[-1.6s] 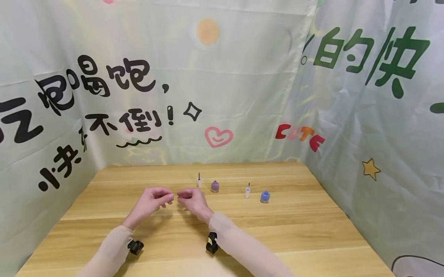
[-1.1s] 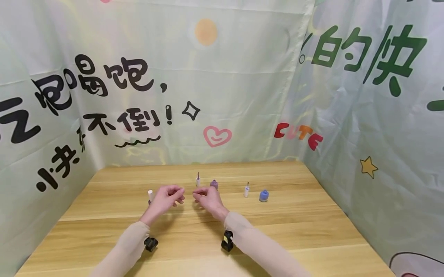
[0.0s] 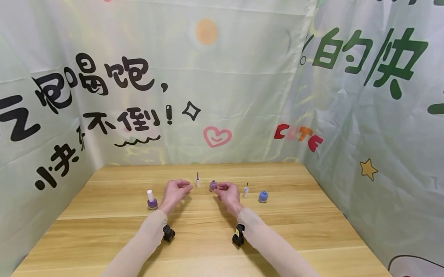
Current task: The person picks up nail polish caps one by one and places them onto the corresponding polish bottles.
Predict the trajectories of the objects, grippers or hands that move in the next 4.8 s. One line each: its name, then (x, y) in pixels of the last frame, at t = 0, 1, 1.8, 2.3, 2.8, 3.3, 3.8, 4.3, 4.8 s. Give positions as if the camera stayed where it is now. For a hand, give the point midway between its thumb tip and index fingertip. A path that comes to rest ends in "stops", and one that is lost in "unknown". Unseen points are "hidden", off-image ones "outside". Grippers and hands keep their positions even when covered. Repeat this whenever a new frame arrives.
white cap with mauve brush: (198, 182) (198, 182) (197, 183) (198, 182) (198, 182) (196, 182) (196, 182) (195, 177) (190, 175)
left hand: (194, 185) (198, 180) (199, 180) (202, 180) (203, 181) (200, 181) (201, 179) (200, 175) (197, 175)
right hand: (219, 189) (213, 186) (214, 185) (212, 187) (211, 187) (209, 188) (211, 185) stops

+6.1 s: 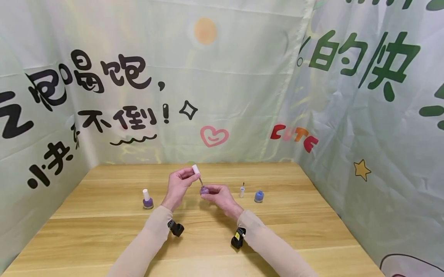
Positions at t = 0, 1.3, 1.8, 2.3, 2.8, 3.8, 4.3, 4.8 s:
white cap with mauve brush: (196, 171) (199, 175) (199, 176) (200, 177) (202, 179) stops
left hand: (202, 172) (204, 177) (205, 178) (206, 180) (207, 182) (207, 182) (205, 176) (205, 178)

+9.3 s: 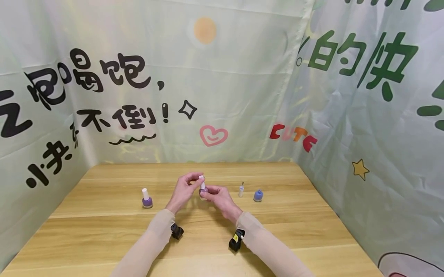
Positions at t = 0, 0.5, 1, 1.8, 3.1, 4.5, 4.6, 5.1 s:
left hand: (207, 177) (207, 179) (207, 179) (207, 181) (202, 185) (198, 188) (199, 188) (202, 187)
right hand: (204, 191) (203, 192) (203, 192) (204, 192) (204, 188) (204, 185) (204, 185) (207, 183)

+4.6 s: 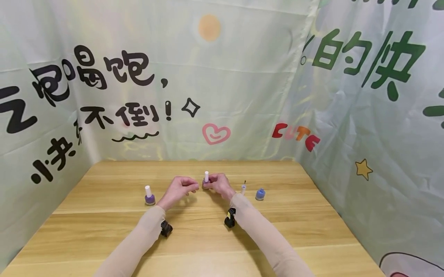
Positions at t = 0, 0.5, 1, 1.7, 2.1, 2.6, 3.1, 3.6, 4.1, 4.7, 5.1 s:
blue nail polish bottle: (260, 195) (260, 195) (260, 195) (260, 195) (260, 195) (260, 195) (260, 195) (261, 194) (260, 195) (256, 192) (251, 192)
left hand: (201, 186) (205, 185) (210, 181) (223, 185) (230, 184) (240, 185) (246, 187) (249, 188) (249, 189) (245, 188) (244, 187)
right hand: (206, 183) (210, 181) (218, 180) (238, 180) (252, 177) (269, 178) (269, 192) (264, 194) (261, 195) (258, 192) (251, 191)

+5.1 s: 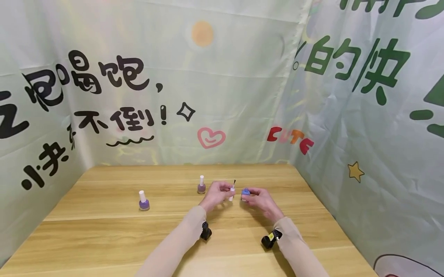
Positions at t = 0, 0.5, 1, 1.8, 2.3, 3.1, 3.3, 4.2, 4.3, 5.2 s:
blue nail polish bottle: (246, 195) (241, 195) (236, 195) (226, 196) (222, 197) (219, 196) (218, 197) (214, 200) stops
white cap with dark brush: (232, 192) (228, 192) (222, 187) (210, 185) (202, 182) (202, 178) (202, 179) (205, 182) (205, 182) (209, 185)
left hand: (239, 190) (235, 191) (230, 186) (218, 184) (209, 183) (208, 179) (209, 180) (212, 182) (212, 183) (215, 186)
right hand: (247, 195) (241, 196) (237, 197) (228, 198) (224, 199) (220, 198) (218, 199) (214, 201) stops

